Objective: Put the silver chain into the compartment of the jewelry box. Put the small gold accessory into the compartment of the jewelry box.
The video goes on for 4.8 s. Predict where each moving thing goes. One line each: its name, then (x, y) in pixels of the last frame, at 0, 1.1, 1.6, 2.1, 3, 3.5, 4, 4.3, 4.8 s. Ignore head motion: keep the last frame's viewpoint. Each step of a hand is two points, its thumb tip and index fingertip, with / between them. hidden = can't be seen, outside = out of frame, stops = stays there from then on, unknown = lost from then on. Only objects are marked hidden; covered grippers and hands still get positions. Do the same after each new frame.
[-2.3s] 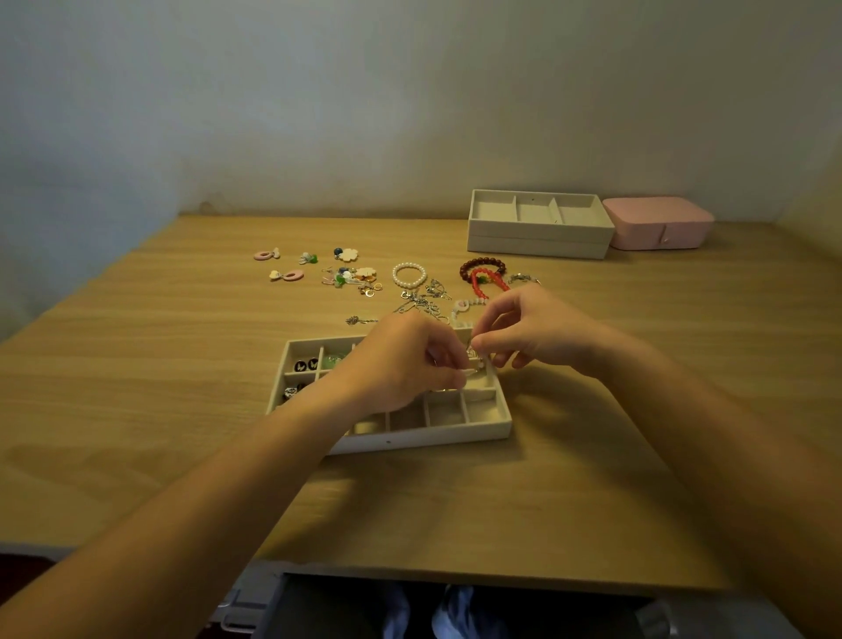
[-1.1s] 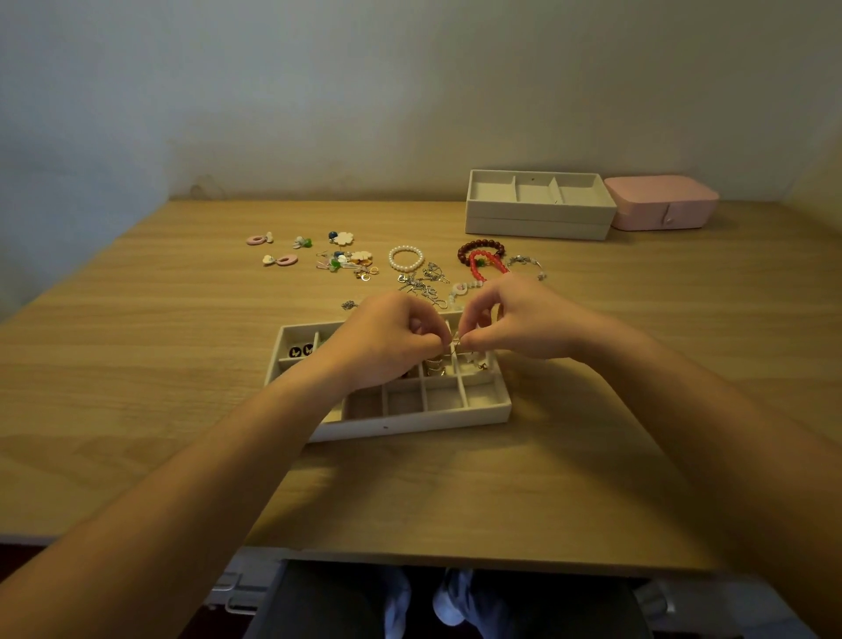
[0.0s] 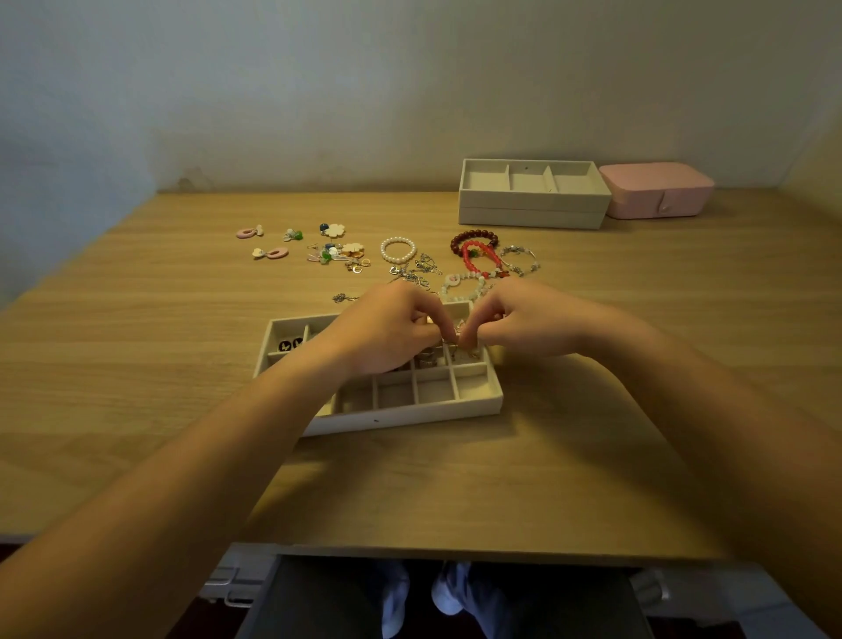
left hand: (438, 326)/(458, 337) (443, 327)/(468, 334) (436, 325)/(455, 336) (438, 325)/(456, 335) (443, 342)/(464, 349) (347, 259)/(363, 268) (311, 257)/(314, 247) (311, 244)/(312, 243) (309, 214)/(310, 206)
right hand: (472, 333)/(451, 348) (477, 325)/(461, 347) (472, 337)/(452, 359) (470, 327)/(455, 348) (459, 282)/(443, 305) (392, 235)/(375, 246) (364, 235)/(334, 241) (354, 235)/(327, 240) (331, 225)/(308, 213)

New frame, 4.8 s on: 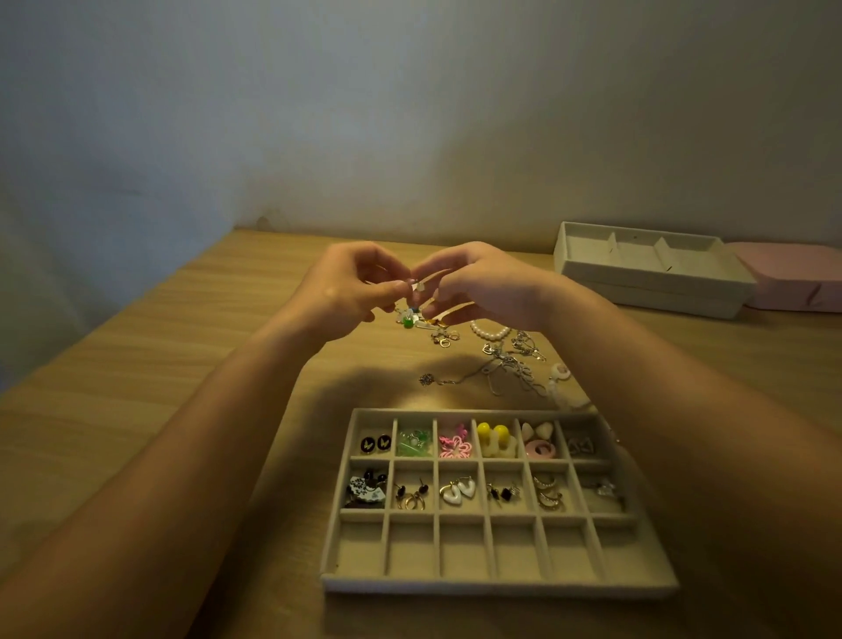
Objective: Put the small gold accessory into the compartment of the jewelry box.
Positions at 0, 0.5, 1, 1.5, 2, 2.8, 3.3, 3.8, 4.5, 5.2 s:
small gold dangling accessory: (442, 339) (442, 339) (442, 339) (442, 339) (442, 339) (442, 339) (442, 339) (449, 340) (501, 283) (602, 411)
green bead earring with white petals: (409, 320) (409, 320) (409, 320) (409, 320) (420, 320) (412, 321) (453, 288) (482, 351) stops
pink drop hook earring: (413, 286) (413, 302) (422, 353) (411, 360) stops
pink drop hook earring: hidden hidden hidden hidden (397, 319) (387, 328) (392, 329) hidden hidden (410, 339)
left hand: (409, 284)/(410, 274) (411, 306)/(408, 293) (417, 355)/(425, 345) (393, 317)/(395, 299) (387, 307)/(392, 304) (381, 327)/(391, 318) (380, 314)/(388, 305) (446, 318)/(441, 318) (491, 288)/(484, 286) (573, 440)/(561, 412)
right hand: (430, 297)/(407, 282) (448, 307)/(419, 302) (460, 322)/(437, 322) (435, 306)/(418, 304) (434, 322)/(430, 318) (408, 322)/(405, 315) (450, 274)/(444, 281) (476, 339)/(466, 339) (495, 297)/(485, 305) (618, 405)/(613, 403)

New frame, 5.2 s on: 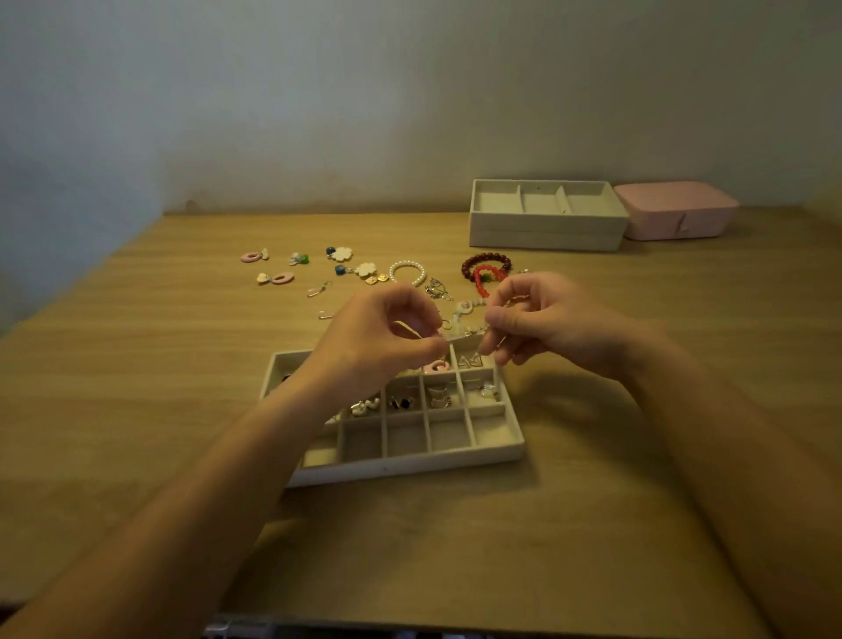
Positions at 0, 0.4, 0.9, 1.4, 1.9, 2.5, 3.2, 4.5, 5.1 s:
small gold dangling accessory: (471, 323) (483, 340) (480, 371) (485, 359) (482, 362) (479, 364) (471, 366) (489, 326) (492, 320)
left hand: (449, 349)/(437, 328) (455, 362)/(467, 347) (460, 384)/(481, 371) (484, 392)/(499, 380) (495, 390)/(506, 380) (484, 384)/(475, 347) (442, 369)/(465, 350) (483, 361)/(483, 349) (477, 345)/(475, 333)
right hand: (484, 317)/(485, 318) (491, 328)/(490, 326) (480, 358)/(473, 349) (477, 343)/(470, 327) (475, 351)/(463, 339) (475, 350)/(473, 336) (469, 370)/(466, 350) (497, 307)/(492, 292) (500, 297)/(498, 282)

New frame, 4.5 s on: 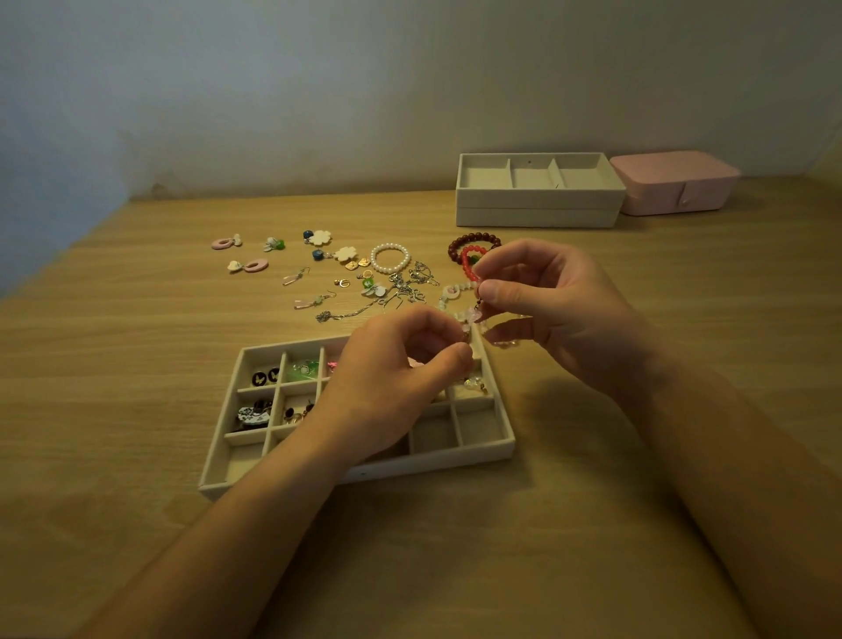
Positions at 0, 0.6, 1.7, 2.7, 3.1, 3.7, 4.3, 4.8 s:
small gold dangling accessory: (474, 314) (477, 307) (471, 347) (459, 372) (463, 382) stops
left hand: (469, 352)/(469, 339) (462, 335)/(459, 322) (480, 372)/(482, 355) (445, 364)/(462, 351) (438, 361)/(457, 354) (443, 374)/(476, 368) stops
right hand: (483, 293)/(477, 275) (486, 281)/(483, 265) (464, 314)/(462, 299) (455, 367)/(451, 346) (458, 343)/(451, 339) (478, 328)/(443, 325) (471, 334)/(436, 332) (489, 299)/(458, 299)

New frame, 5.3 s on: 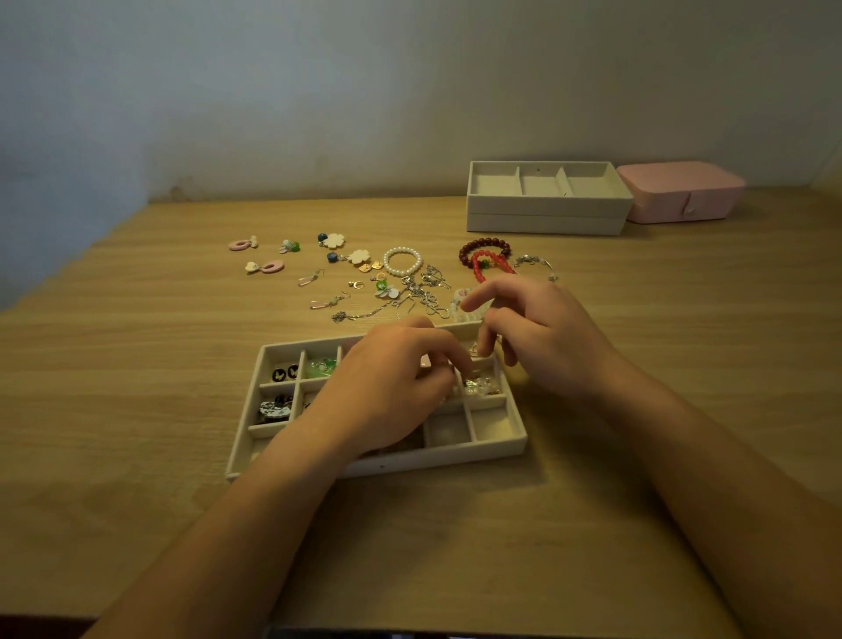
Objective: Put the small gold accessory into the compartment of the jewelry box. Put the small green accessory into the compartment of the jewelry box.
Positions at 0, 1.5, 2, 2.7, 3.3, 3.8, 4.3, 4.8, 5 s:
green bead earring with white petals: (387, 289) (386, 249) (385, 249) (289, 279) (262, 418) (275, 424) (273, 439) stops
left hand: (451, 363)/(477, 365) (328, 242)/(338, 231) (395, 264)/(395, 248) (282, 331)/(281, 312) (269, 462)/(265, 403) (291, 446)/(276, 423) (232, 449)/(257, 412) (235, 448)/(252, 435) (236, 444)/(251, 430)
right hand: (485, 307)/(460, 308) (377, 230)/(373, 225) (389, 248)/(384, 232) (294, 264)/(285, 244) (273, 416)/(256, 388) (281, 427)/(265, 404) (282, 434)/(261, 423) (272, 428)/(261, 415) (274, 428)/(272, 408)

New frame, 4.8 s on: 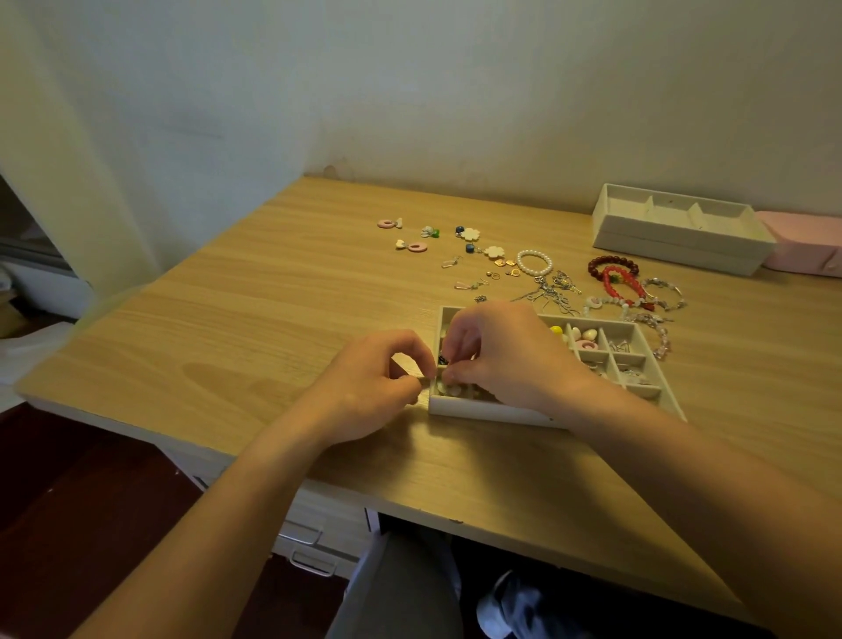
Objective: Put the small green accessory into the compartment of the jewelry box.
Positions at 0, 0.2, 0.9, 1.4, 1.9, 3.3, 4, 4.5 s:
green bead earring with white petals: (432, 232) (432, 232) (432, 232) (432, 232) (429, 230) (476, 313) (469, 375) (462, 381)
left hand: (414, 383)/(436, 375) (414, 381)/(435, 371) (419, 363)/(460, 362) (402, 231)/(417, 229) (397, 202)/(407, 196) (472, 321)/(466, 315) (452, 375)/(466, 379) (440, 368)/(462, 368)
right hand: (443, 375)/(446, 361) (444, 375)/(452, 357) (465, 302)/(463, 302) (455, 228)/(439, 226) (426, 229)/(431, 227) (479, 329)/(467, 315) (472, 376)/(462, 367) (463, 379)/(450, 376)

